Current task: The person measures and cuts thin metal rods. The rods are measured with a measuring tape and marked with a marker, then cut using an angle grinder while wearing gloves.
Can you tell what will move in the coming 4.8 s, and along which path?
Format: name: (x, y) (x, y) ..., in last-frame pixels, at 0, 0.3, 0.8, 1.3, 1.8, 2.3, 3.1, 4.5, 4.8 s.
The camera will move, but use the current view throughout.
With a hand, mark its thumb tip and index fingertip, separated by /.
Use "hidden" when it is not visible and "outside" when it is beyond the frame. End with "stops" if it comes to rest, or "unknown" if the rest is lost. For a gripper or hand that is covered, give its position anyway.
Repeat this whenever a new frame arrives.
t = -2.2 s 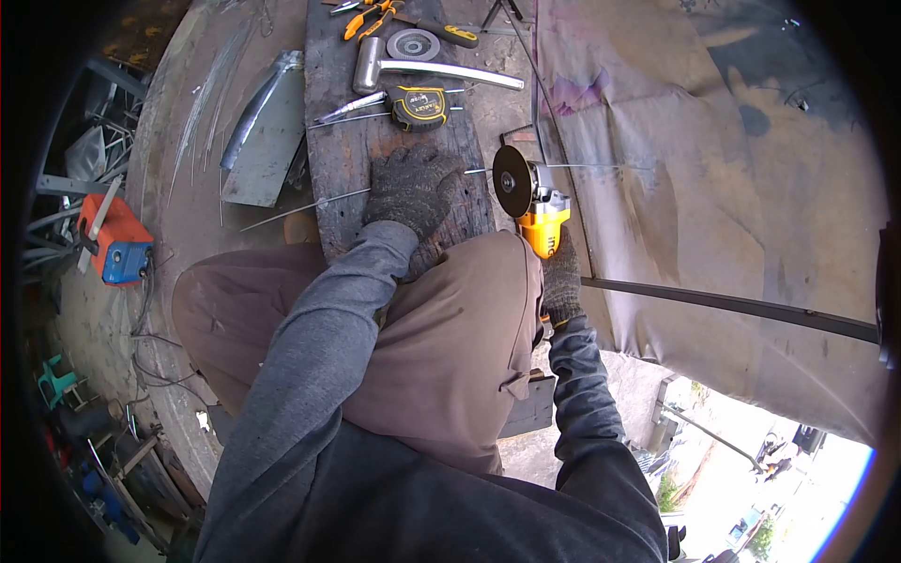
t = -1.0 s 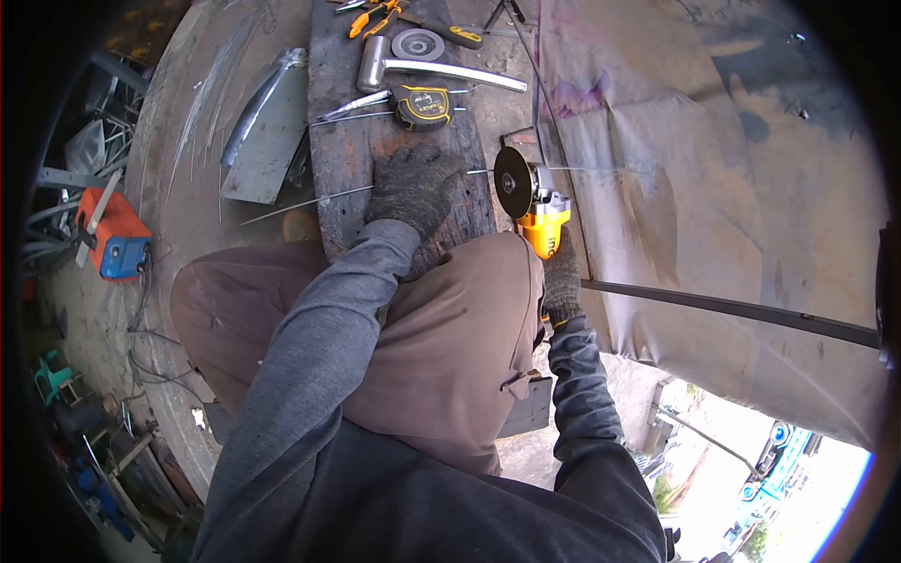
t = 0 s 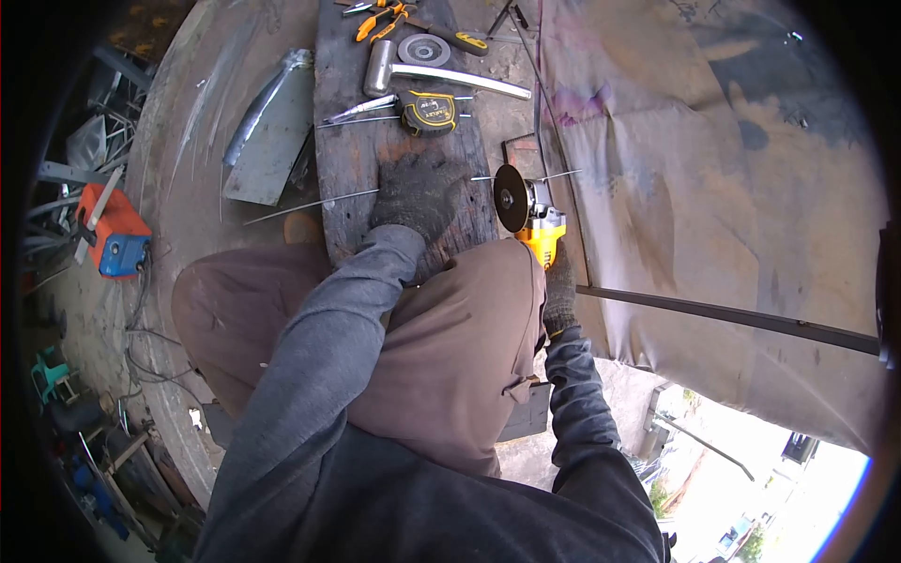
yellow angle grinder: (541, 239) (572, 245) (664, 277) (700, 184) (689, 207) (678, 201) (670, 193) (537, 270) (513, 263)
long thin metal rod: (370, 193) (370, 190) (367, 190) (368, 189) (368, 189) (368, 189) (381, 133) (378, 142) (378, 142)
left hand: (458, 185)/(458, 172) (458, 186)/(457, 172) (450, 191)/(451, 172) (556, 249)/(548, 216) (583, 255)/(564, 236) (570, 258)/(552, 236) (291, 170)/(286, 154) (486, 194)/(479, 179) (483, 193)/(481, 181)
right hand: (524, 259)/(545, 240) (542, 255)/(565, 244) (624, 267)/(641, 256) (652, 160)/(681, 162) (662, 186)/(669, 182) (652, 181)/(661, 179) (624, 176)/(646, 175) (537, 267)/(524, 273) (512, 264)/(500, 273)

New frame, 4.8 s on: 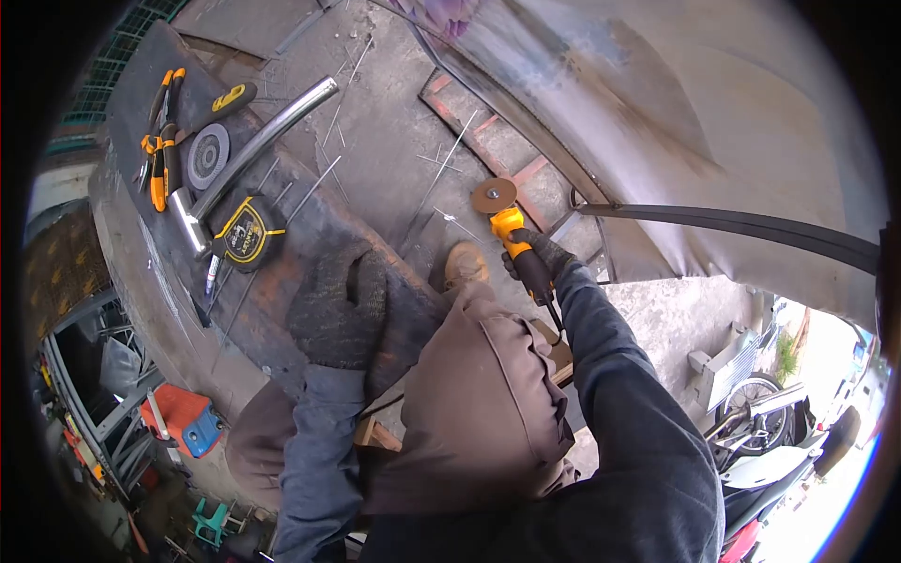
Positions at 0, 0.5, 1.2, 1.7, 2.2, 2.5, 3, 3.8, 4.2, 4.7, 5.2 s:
yellow angle grinder: (510, 228) (511, 249) (514, 259) (497, 255) stops
thin metal rod piece: (442, 169) (442, 169) (442, 169) (442, 169) (425, 182) (476, 171) (268, 363) (208, 426) (224, 401) (245, 374) (246, 367)
left hand: (369, 264)/(358, 249) (370, 260)/(357, 248) (369, 260)/(356, 245) (369, 259)/(359, 247) (368, 270)/(356, 250) (365, 269)/(355, 249) (311, 408)/(302, 373) (218, 391)/(225, 370) (214, 382)/(219, 362) (209, 378)/(222, 367) (214, 369)/(228, 363)
right hand: (507, 231)/(505, 242) (503, 273)/(507, 280) (514, 296)/(535, 292) (484, 161)/(485, 154) (462, 156)/(464, 153) (542, 145)/(547, 140) (453, 243)/(454, 207) (301, 334)/(302, 306) (287, 300)/(305, 262) (306, 237)/(340, 194) (359, 177)/(384, 153)

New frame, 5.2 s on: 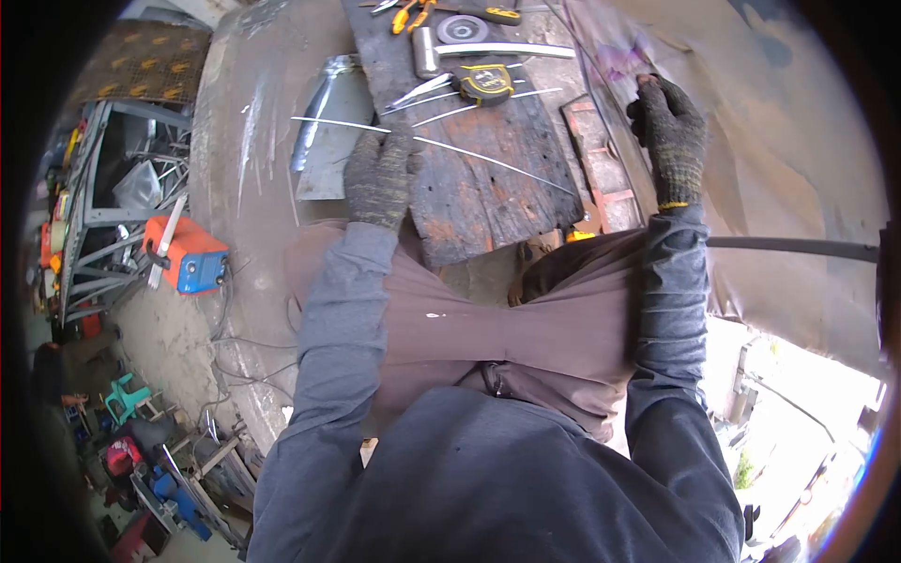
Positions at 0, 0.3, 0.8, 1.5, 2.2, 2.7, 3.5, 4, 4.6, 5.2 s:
thin metal rod piece: (436, 144) (421, 141) (429, 158) (464, 162) (465, 157) (408, 166) (408, 166) (444, 160) (458, 158) (458, 159)
black and yellow tape measure: (484, 83) (484, 83) (484, 83) (503, 70) (577, 104) (500, 158) (629, 121) (592, 160) (602, 166) (598, 166)
left hand: (406, 127)/(406, 140) (409, 131)/(409, 138) (457, 191)/(450, 180) (454, 180)/(451, 162) (454, 166)/(447, 151) (467, 181)/(468, 169) (395, 132)/(383, 118) (495, 179)/(492, 147) (497, 186)/(489, 157) (492, 185)/(486, 159)
right hand: (643, 82)/(638, 87) (534, 142)/(531, 118) (506, 129)/(500, 102) (519, 64)/(495, 57) (575, 96)/(571, 97) (483, 182)/(484, 138) (618, 126)/(615, 108) (583, 169)/(577, 154) (595, 173)/(588, 160) (590, 173)/(585, 159)

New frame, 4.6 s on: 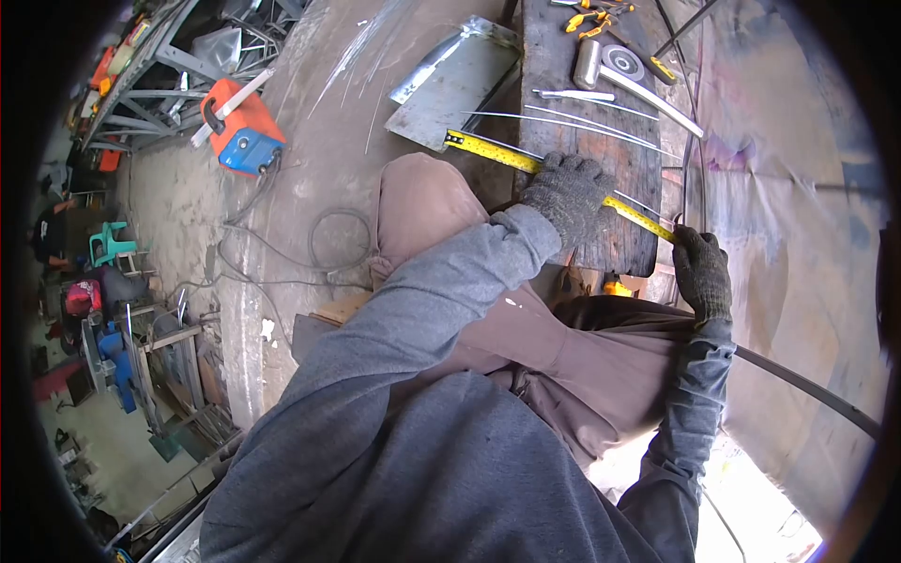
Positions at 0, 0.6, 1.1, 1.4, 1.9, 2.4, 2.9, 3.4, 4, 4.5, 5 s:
thin metal rod piece: (570, 170) (568, 171) (571, 175) (570, 175) (572, 173) (581, 173) (564, 167) (568, 172) (632, 191) (646, 184) (553, 157)
black and yellow tape measure: (686, 242) (683, 240) (682, 241) (687, 236) (689, 233) (690, 236) (685, 234) (693, 227) (699, 230) (694, 227) (691, 222)
left hand: (604, 215)/(606, 185) (598, 211)/(601, 186) (599, 197)/(596, 184) (597, 193)/(596, 181) (607, 197)/(617, 182) (646, 213)/(647, 196) (652, 218)/(657, 206) (652, 211)/(654, 199) (632, 197)/(639, 188) (647, 191)/(648, 180) (656, 180)/(633, 178)
right hand: (681, 245)/(679, 231) (677, 244)/(676, 229) (678, 242)/(683, 230) (682, 235)/(695, 226) (679, 235)/(690, 231) (680, 238)/(688, 234) (674, 236)/(683, 232) (683, 229)/(694, 215) (693, 229)/(707, 213) (689, 229)/(691, 215) (685, 226)/(687, 208)

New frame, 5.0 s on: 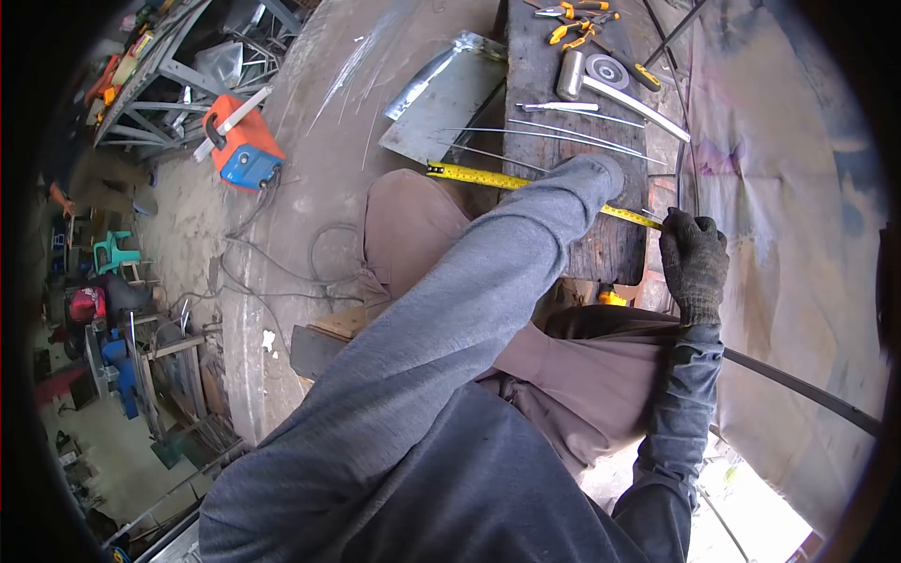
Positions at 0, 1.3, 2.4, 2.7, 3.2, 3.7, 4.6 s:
thin metal rod piece: (542, 169) (584, 193) (656, 203) (650, 200) (640, 196) (636, 198) (628, 197)
left hand: (643, 188)/(620, 187) (607, 176)/(599, 170) (633, 220)/(637, 197) (623, 222)/(626, 198) (631, 193)/(642, 193) (625, 184)/(622, 179) (607, 190)/(609, 181)
right hand: (670, 233)/(672, 214) (677, 225)/(684, 209) (686, 227)/(689, 215) (690, 227)/(694, 215) (681, 228)/(686, 217) (682, 227)/(686, 216) (689, 233)/(694, 218)

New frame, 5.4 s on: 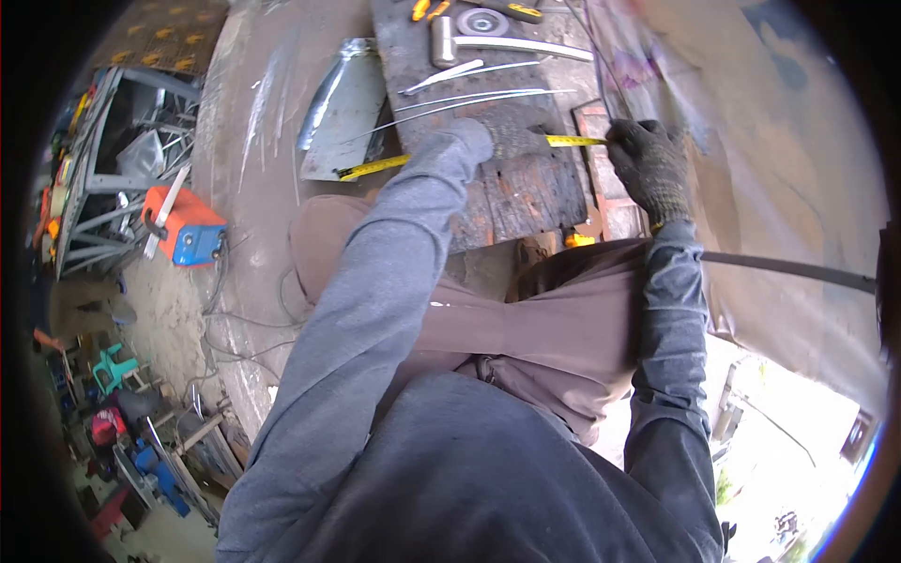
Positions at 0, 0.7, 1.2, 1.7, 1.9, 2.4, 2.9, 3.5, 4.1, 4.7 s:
thin metal rod piece: (525, 140) (499, 145) (450, 155) (450, 154) (448, 154) (453, 155) (407, 145) (358, 136) (450, 153) (449, 152)
black and yellow tape measure: (621, 139) (582, 141) (539, 134) (542, 132) (541, 132) (563, 157) stops
white marker pen: (443, 76) (443, 76) (443, 76) (443, 76) (443, 76) (443, 76) (448, 54) (538, 137) (522, 188) (516, 178)
left hand: (549, 150)/(556, 133) (489, 153)/(483, 133) (435, 166)/(432, 150) (432, 165)/(429, 144) (432, 165)/(429, 148) (436, 166)/(432, 152) (439, 166)/(438, 158) (441, 169)/(436, 164) (438, 162)/(432, 162) (438, 164)/(434, 155)
right hand: (616, 147)/(617, 132) (575, 148)/(578, 133) (531, 143)/(534, 125) (527, 134)/(534, 117) (525, 136)/(534, 118) (495, 93)/(496, 78) (441, 67)/(440, 46) (530, 153)/(531, 142) (522, 195)/(536, 194) (525, 196)/(536, 188)

